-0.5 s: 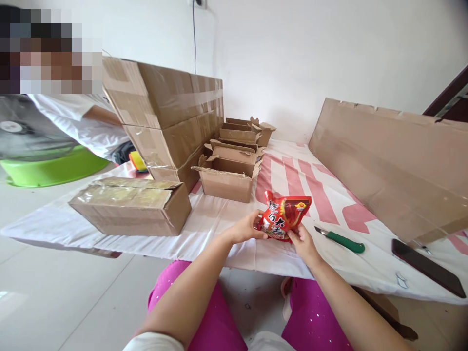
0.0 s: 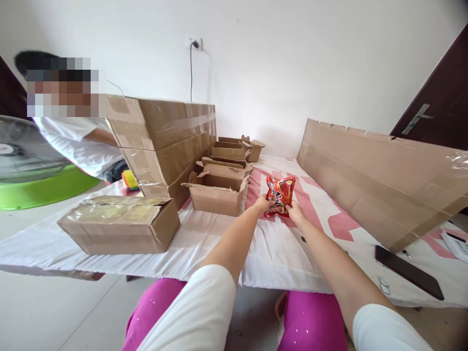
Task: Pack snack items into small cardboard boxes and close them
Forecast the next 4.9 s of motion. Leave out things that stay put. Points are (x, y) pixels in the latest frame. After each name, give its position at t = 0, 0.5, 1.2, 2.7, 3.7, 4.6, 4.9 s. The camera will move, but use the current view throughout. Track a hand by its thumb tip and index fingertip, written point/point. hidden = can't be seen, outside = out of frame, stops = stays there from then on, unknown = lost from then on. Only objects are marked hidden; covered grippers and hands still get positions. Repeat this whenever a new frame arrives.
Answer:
red snack packet: (279, 195) (244, 212) (212, 212) (206, 211) stops
small taped cardboard box: (121, 224) (121, 224) (121, 224) (266, 250) (249, 235) (246, 237) (237, 239)
green utility knife: (328, 250) (328, 250) (328, 250) (328, 250) (328, 250) (324, 213) hidden
right hand: (285, 205)/(285, 203) (255, 225)/(254, 216) (250, 230)/(248, 224) unknown

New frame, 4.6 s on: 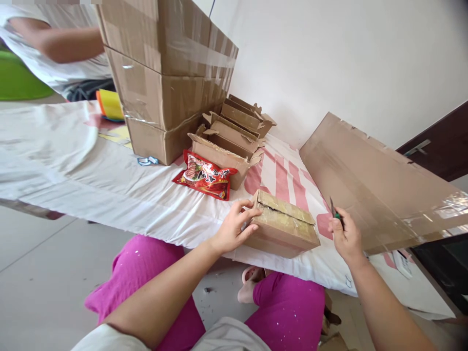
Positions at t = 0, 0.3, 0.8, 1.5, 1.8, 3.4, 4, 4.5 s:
left hand: (256, 226)/(261, 213) (256, 226)/(261, 213) (257, 227)/(261, 214) (256, 226)/(261, 213) (256, 227)/(261, 214) (237, 222)/(246, 210) (234, 221)/(243, 213) (236, 214)/(240, 205)
right hand: (332, 220)/(330, 209) (297, 219)/(282, 207) (294, 218)/(280, 211) (299, 222)/(288, 212) (313, 227)/(300, 219) (307, 245)/(311, 239) (308, 243)/(312, 240) (314, 240)/(315, 235)

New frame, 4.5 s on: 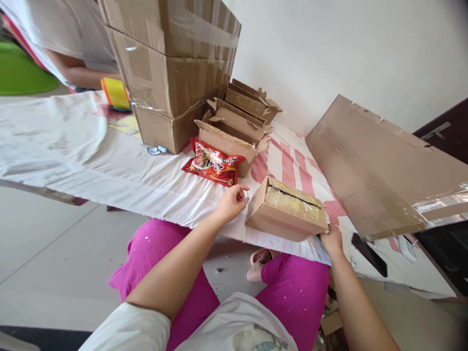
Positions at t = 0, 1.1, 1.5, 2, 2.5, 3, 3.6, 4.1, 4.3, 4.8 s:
left hand: (244, 199)/(249, 191) (277, 266)/(272, 261) (278, 268)/(276, 264) (282, 267)/(279, 263) (251, 210)/(254, 208) (265, 210)/(262, 191) (265, 212)/(265, 193) (266, 210)/(266, 204) (266, 209)/(266, 210) (265, 209)/(264, 211)
right hand: (320, 225)/(321, 220) (277, 264)/(276, 268) (354, 244)/(349, 252) (358, 258)/(362, 259) (351, 236)/(350, 235) (329, 216)/(328, 209) (312, 204)/(310, 208) (318, 211)/(312, 210) (315, 211)/(306, 201) (313, 206)/(307, 208)

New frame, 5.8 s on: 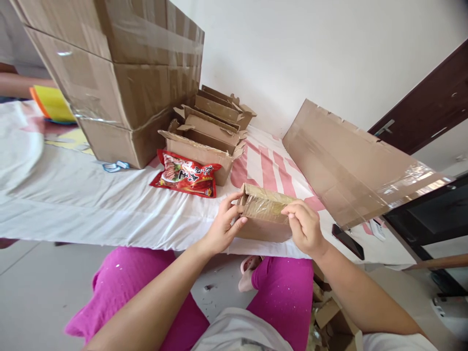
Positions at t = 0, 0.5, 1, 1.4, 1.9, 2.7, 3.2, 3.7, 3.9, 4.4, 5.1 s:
small taped cardboard box: (268, 214) (270, 214) (273, 220) (273, 217) (275, 226) stops
left hand: (245, 217)/(246, 217) (242, 217)/(247, 217) (237, 220)/(251, 223) (249, 231)/(250, 225) (253, 242)/(254, 231) (254, 240)/(250, 234) (254, 240)/(249, 234) stops
right hand: (292, 215)/(283, 216) (313, 202)/(305, 198) (301, 213)/(294, 210) (268, 236)/(273, 237) (268, 252)/(272, 246) (281, 220)/(286, 211) (281, 218)/(285, 214) (280, 217)/(280, 213) (283, 215)/(284, 218) (285, 212)/(286, 211) (289, 215)/(286, 222)

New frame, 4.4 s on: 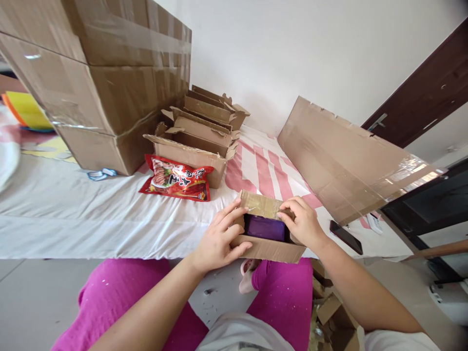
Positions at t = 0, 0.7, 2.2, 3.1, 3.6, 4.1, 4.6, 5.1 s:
small taped cardboard box: (269, 229) (269, 229) (273, 228) (274, 230) (273, 229) (273, 229) (275, 225) (271, 211)
left hand: (248, 241)/(242, 238) (249, 242)/(241, 240) (252, 242)/(245, 240) (250, 241)/(245, 237) (250, 240)/(245, 236) (250, 244)/(246, 240) (251, 243)/(250, 236) (250, 240)/(248, 226)
right hand: (280, 212)/(282, 212) (284, 216)/(281, 223) (265, 234)/(261, 239) (316, 221)/(309, 217) (297, 227)/(306, 213) (307, 212)/(305, 204) (298, 207)/(297, 199) (256, 207)/(251, 209)

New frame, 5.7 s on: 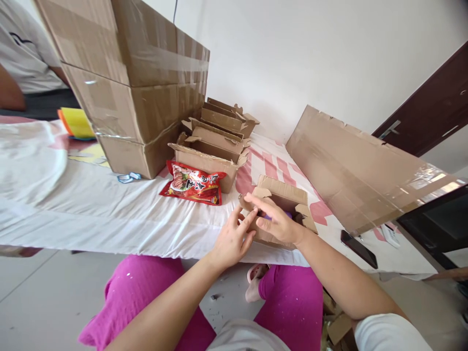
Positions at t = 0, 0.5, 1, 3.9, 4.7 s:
small taped cardboard box: (279, 214) (278, 217) (282, 224) (264, 219) (264, 219)
purple soft packet: (268, 214) (273, 213) hidden (304, 247) (304, 247)
left hand: (252, 230)/(258, 211) (254, 232)/(252, 210) (259, 246)/(261, 217) (264, 280)/(263, 276) (287, 288)/(290, 282)
right hand: (256, 219)/(246, 198) (274, 220)/(273, 210) unknown

